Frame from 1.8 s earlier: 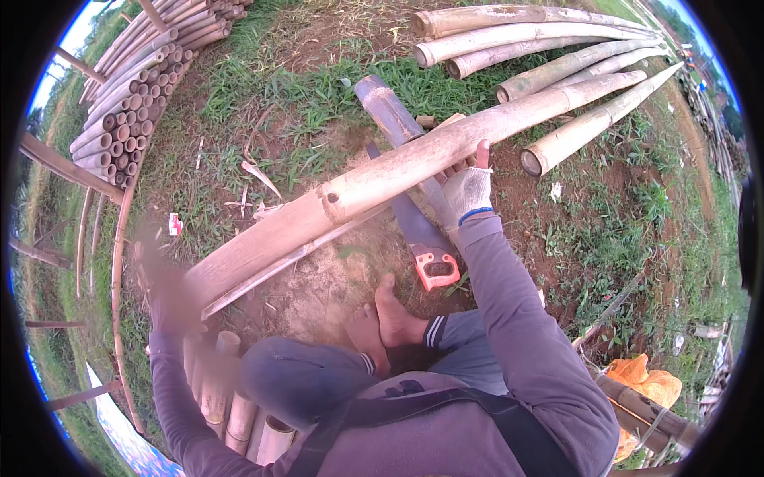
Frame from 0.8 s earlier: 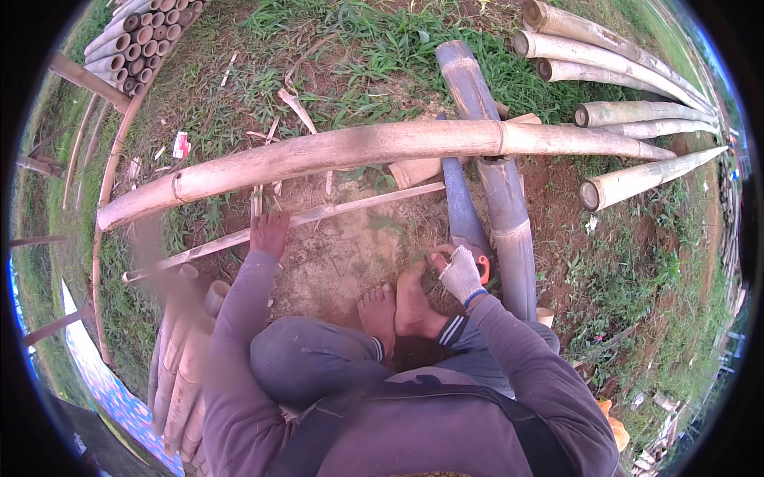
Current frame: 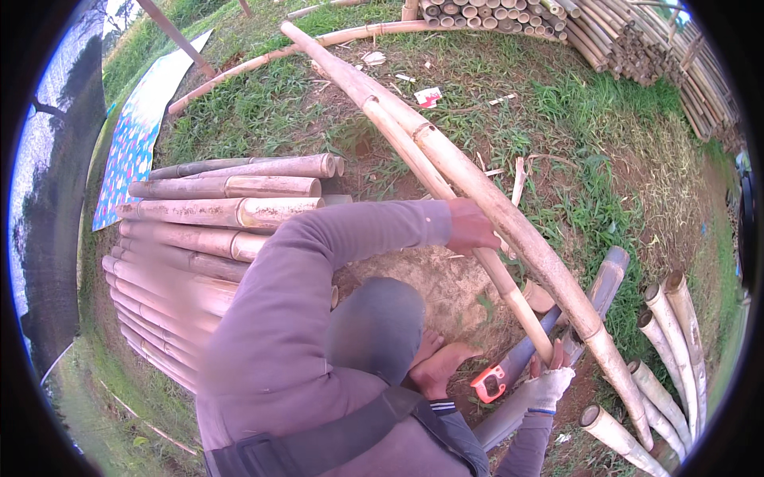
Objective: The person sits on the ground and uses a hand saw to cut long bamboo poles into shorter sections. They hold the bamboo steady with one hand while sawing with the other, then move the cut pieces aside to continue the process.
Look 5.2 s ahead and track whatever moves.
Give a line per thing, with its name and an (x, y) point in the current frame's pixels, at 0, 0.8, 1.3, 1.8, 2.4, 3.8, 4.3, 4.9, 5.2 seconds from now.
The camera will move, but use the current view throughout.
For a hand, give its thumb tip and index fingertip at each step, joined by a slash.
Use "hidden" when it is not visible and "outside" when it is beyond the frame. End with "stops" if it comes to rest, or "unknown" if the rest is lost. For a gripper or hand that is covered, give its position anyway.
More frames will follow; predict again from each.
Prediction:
long thick bamboo pole: (507, 218) (545, 270) (551, 286) (568, 308) (577, 310) (570, 307) (570, 307) (570, 306) (563, 305)
thin split bamboo strip: (444, 193) (485, 199) (509, 236) (541, 266) (566, 300) (549, 280) (546, 279) (497, 286) (497, 286)
hand saw with orange handle: (516, 360) (516, 360) (516, 360) (514, 345) (503, 347) (564, 385) (576, 372) (593, 359) (591, 360)
left hand: (472, 250)/(482, 243) (521, 263)/(549, 247) (517, 282)/(550, 268) (544, 294)/(564, 285) (543, 286)/(563, 277) (543, 291)/(564, 284) (542, 291)/(562, 282) (534, 318)/(559, 304) (530, 296)/(554, 269)
right hand: (534, 360)/(558, 340) (586, 344)/(598, 330) (573, 328)/(586, 318) (477, 375)/(483, 371) (451, 397)/(463, 391) (537, 430)/(535, 428) (550, 413)/(545, 417) (569, 398)/(562, 403) (566, 399)/(559, 403)

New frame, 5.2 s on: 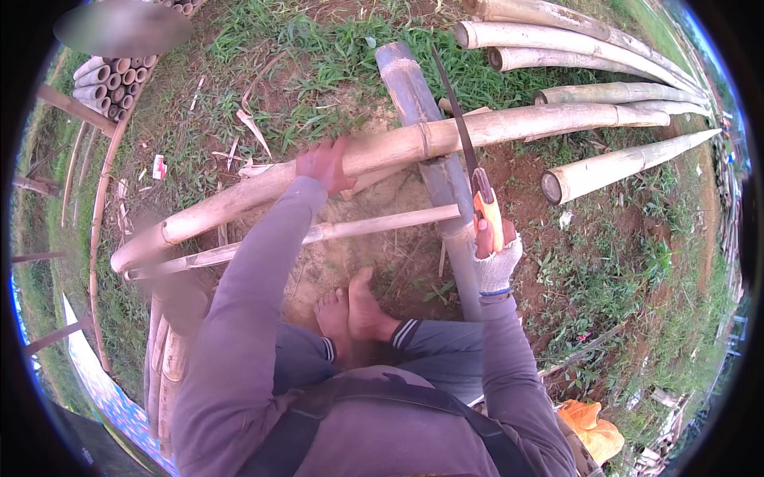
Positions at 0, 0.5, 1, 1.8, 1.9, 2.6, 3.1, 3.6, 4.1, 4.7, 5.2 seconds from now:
long thick bamboo pole: (394, 147) (357, 155) stops
thin split bamboo strip: (313, 235) (313, 235) (313, 235) (313, 235) (313, 235) (232, 262) (259, 238) stops
hand saw with orange handle: (470, 155) (417, 159) (427, 189) (441, 224) (443, 220) (444, 212) (438, 217) (438, 214) (416, 153) (417, 165) (413, 142)
left hand: (351, 183)/(343, 140) (312, 196)/(303, 158) (316, 191)/(307, 158) (317, 203)/(319, 167) (312, 238)/(324, 204) (306, 246)/(305, 227) (315, 194)/(314, 153) (313, 196)/(309, 157) (315, 194)/(312, 157) (310, 192)/(307, 153) (315, 196)/(313, 158)
right hand: (482, 220)/(486, 227) (430, 226)/(452, 200) (443, 258)/(461, 235) (458, 296)/(480, 268) (461, 292)/(481, 265) (464, 290)/(483, 263) (453, 304)/(471, 276) (459, 301)/(476, 275) (436, 214)/(452, 192) (438, 233)/(451, 213) (431, 193)/(446, 173)

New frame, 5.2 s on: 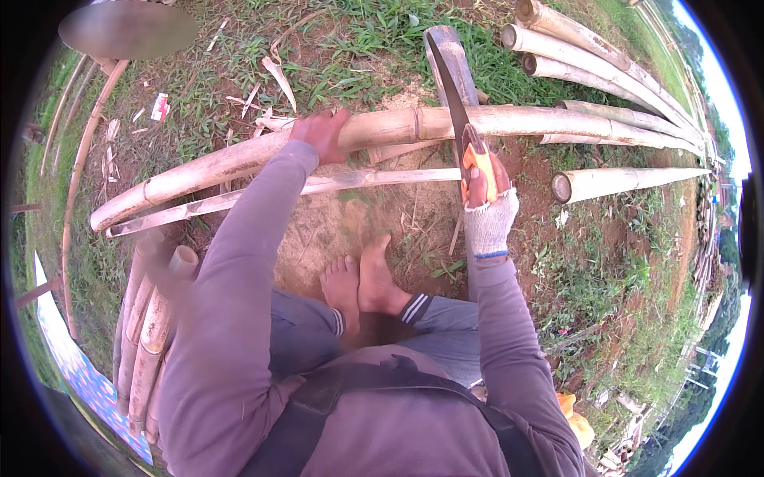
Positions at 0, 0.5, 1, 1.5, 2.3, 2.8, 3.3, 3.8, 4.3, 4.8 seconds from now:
long thick bamboo pole: (389, 126) (392, 127) (392, 128) (389, 128) (386, 125) (389, 127) (391, 127) (406, 128) stops
thin split bamboo strip: (316, 185) (316, 185) (316, 185) (316, 185) (316, 185) (316, 185) (316, 185) (347, 191) (512, 290) (602, 208)
hand saw with orange handle: (461, 122) (461, 117) (460, 123) (459, 133) (458, 134) (458, 117) (462, 113) (469, 150) stops
left hand: (340, 159)/(344, 119) (340, 158)/(344, 118) (342, 160)/(346, 119) (341, 158)/(343, 120) (340, 153)/(341, 114) (341, 158)/(343, 118) (342, 155)/(346, 113) (338, 191)/(358, 167) (407, 247)/(435, 225) (507, 321)/(537, 317)
right hand: (480, 171)/(491, 156) (477, 167)/(490, 151) (478, 168)/(490, 151) (483, 196)/(492, 180) (477, 191)/(488, 173) (478, 158)/(487, 143) (476, 147)/(485, 136) (456, 251)/(474, 236) (448, 268)/(474, 237) (475, 251)/(483, 253)

